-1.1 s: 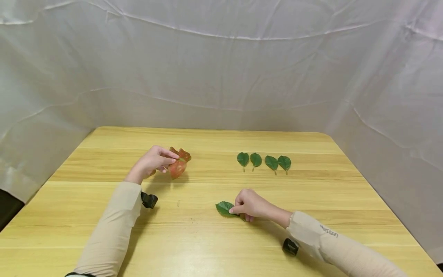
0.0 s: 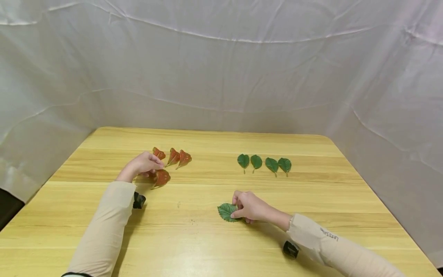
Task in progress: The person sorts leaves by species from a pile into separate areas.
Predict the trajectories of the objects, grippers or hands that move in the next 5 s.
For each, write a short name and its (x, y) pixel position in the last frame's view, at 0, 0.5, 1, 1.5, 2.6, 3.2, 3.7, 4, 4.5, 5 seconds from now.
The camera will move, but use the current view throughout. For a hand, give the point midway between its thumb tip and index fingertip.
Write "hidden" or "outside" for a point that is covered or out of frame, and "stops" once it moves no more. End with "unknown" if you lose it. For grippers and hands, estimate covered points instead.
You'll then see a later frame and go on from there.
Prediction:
green leaf: (228, 212) (230, 212) (230, 212) (230, 212) (232, 211) (235, 197) (244, 184) (245, 183) (245, 183) hidden
left hand: (164, 167) (169, 157) (184, 162) (201, 171) (215, 206) (214, 210) stops
right hand: (234, 211) (233, 210) (234, 209) (234, 209) (235, 208) (237, 194) (248, 182) stops

